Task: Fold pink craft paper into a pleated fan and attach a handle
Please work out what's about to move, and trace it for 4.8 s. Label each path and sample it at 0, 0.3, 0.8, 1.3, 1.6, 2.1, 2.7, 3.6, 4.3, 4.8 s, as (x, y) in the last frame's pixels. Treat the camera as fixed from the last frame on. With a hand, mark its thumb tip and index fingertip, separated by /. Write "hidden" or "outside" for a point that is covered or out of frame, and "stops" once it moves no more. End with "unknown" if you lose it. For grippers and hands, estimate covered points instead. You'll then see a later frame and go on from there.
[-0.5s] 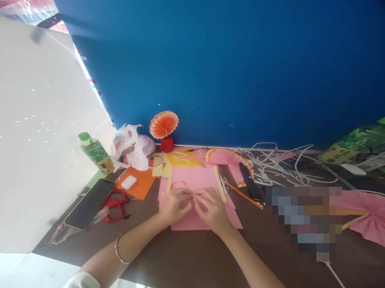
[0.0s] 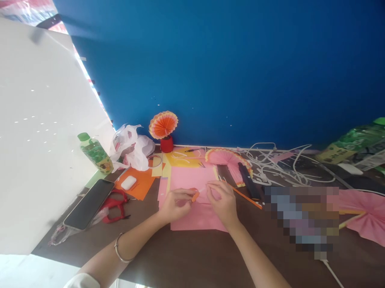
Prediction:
pink paper sheet with yellow edges: (194, 182) (194, 182) (194, 182) (194, 182) (194, 182) (194, 182) (197, 187) (199, 199) (195, 198) (190, 196)
orange paper strip: (194, 197) (192, 196) (187, 198) (184, 193) (186, 193) (195, 191) (232, 183) (231, 201) (181, 175) (177, 175)
white tape backing strip: (206, 192) (226, 183) (223, 185) (223, 185) (223, 185) (223, 185) hidden hidden hidden hidden
left hand: (190, 201)/(198, 201) (190, 202)/(193, 204) (181, 199)/(182, 204) (173, 192)/(169, 199) (175, 193)/(172, 199) (178, 195)/(181, 201) (191, 176)/(194, 174) (178, 180)/(174, 172) (186, 211)/(186, 192) (185, 211)/(181, 191)
right hand: (209, 187)/(206, 188) (231, 180)/(227, 179) (203, 198)/(196, 187) (198, 202)/(196, 198) (199, 202)/(196, 198) (208, 195)/(204, 190) (227, 179)/(227, 182) (219, 183)/(218, 187) (176, 180)/(178, 181) (172, 180)/(177, 181)

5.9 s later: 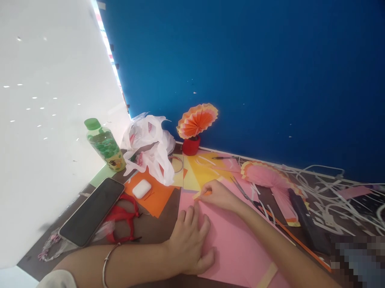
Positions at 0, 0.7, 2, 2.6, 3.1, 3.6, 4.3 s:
left hand: (214, 250)/(206, 217) (212, 248)/(207, 218) (210, 239)/(203, 212) (206, 223)/(199, 203) (208, 230)/(201, 210) (206, 232)/(202, 214) (206, 231)/(206, 208)
right hand: (201, 197)/(203, 200) (205, 194)/(207, 197) (209, 193)/(209, 196) unknown

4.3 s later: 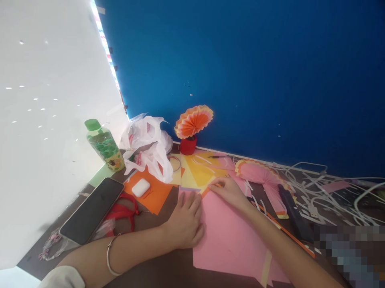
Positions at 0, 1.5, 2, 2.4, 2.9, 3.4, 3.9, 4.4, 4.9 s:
pink paper sheet with yellow edges: (229, 230) (229, 230) (229, 230) (229, 230) (241, 237) (254, 249) (248, 243) (237, 223) (245, 230)
orange paper strip: (206, 191) (207, 191) (207, 190) (206, 188) (209, 190) (201, 190) (193, 190) (185, 190) (187, 194)
orange paper strip: (293, 238) (293, 238) (293, 238) (293, 238) (293, 238) (293, 238) (293, 238) (293, 238) (299, 223)
left hand: (204, 225)/(203, 204) (204, 225)/(204, 203) (204, 226)/(204, 203) (203, 223)/(198, 195) (205, 216)/(207, 199) (213, 197)/(217, 186) (213, 196)/(212, 182) (202, 192)/(192, 177) (199, 192)/(197, 177)
right hand: (210, 185)/(209, 187) (214, 182)/(216, 185) (217, 177)/(221, 182) (237, 180)/(234, 182) (244, 211)/(237, 206) (287, 211)/(276, 206) (306, 217)/(294, 208) (272, 215)/(270, 215) (287, 211)/(281, 211)

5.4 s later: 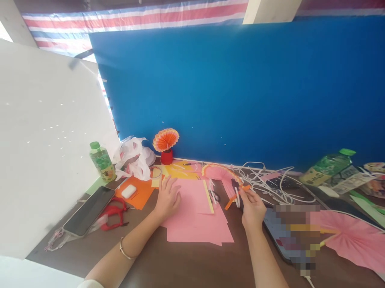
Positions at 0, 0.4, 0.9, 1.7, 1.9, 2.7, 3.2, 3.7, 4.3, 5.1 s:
orange paper strip: (236, 196) (220, 188) (207, 190) (190, 189) (189, 190) (188, 191) (187, 191) (187, 191) (185, 193) (185, 189)
white tape backing strip: (237, 197) (220, 188) (207, 190) (190, 189) (189, 190) (188, 191) (187, 191) (187, 191) (196, 200) (222, 191)
left hand: (176, 193)/(180, 188) (191, 202)/(195, 201) (194, 206)/(197, 209) (189, 204)/(193, 205) (189, 205)/(192, 206) (189, 205)/(192, 206) (188, 205)/(192, 206) (188, 205)/(192, 206) (187, 204)/(191, 205) (170, 191)/(170, 195)
right hand: (239, 189)/(242, 188) (219, 196)/(214, 194) (206, 201)/(199, 199) (196, 202)/(192, 203) (195, 205)/(190, 205) (196, 204)/(191, 205) (195, 204)/(191, 205) (195, 205)/(190, 205) (200, 200)/(198, 201) (236, 195)/(232, 197)

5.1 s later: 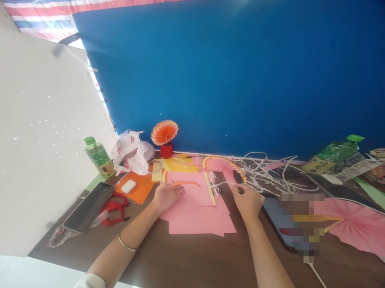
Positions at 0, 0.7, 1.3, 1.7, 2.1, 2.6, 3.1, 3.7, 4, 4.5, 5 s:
pink paper sheet with yellow edges: (188, 188) (188, 188) (183, 196) (190, 203) (196, 208) (190, 206) stops
orange paper strip: (167, 178) (167, 178) (180, 218) (188, 222) (210, 231) (210, 214) stops
orange paper strip: (186, 182) (189, 195) (232, 202) (230, 205) (194, 189) (191, 187) (189, 187) (190, 189) (188, 187) (182, 187) (182, 188)
left hand: (171, 185)/(171, 189) (185, 193)/(189, 199) (194, 202)/(189, 193) (177, 208)/(185, 203) (182, 223)/(185, 210) (180, 224)/(182, 202) stops
right hand: (239, 187)/(235, 189) (196, 197)/(191, 197) (230, 180)/(227, 185) (218, 183)/(221, 190) (187, 189)/(191, 192) (172, 190)/(176, 190) stops

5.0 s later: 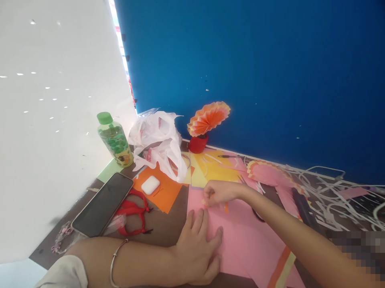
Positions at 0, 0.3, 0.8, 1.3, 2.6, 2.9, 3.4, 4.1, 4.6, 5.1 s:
orange paper strip: (226, 208) (225, 207) (223, 208) (223, 209) (211, 201) (212, 201) (214, 199) stops
left hand: (220, 259)/(223, 228) (220, 259)/(222, 227) (220, 260)/(223, 227) (223, 263)/(223, 227) (221, 262)/(223, 228) (219, 245)/(213, 209) (219, 241)/(210, 209) (217, 241)/(210, 209) (217, 245)/(208, 214) (217, 244)/(207, 215)
right hand: (209, 207)/(211, 207) (209, 205)/(211, 206) (210, 206)/(211, 206) (210, 205)/(211, 205) (217, 201)/(221, 201) (216, 203)/(220, 202) (221, 196)/(224, 198) (221, 195)/(226, 199) (220, 191)/(221, 193) (223, 185)/(225, 188)

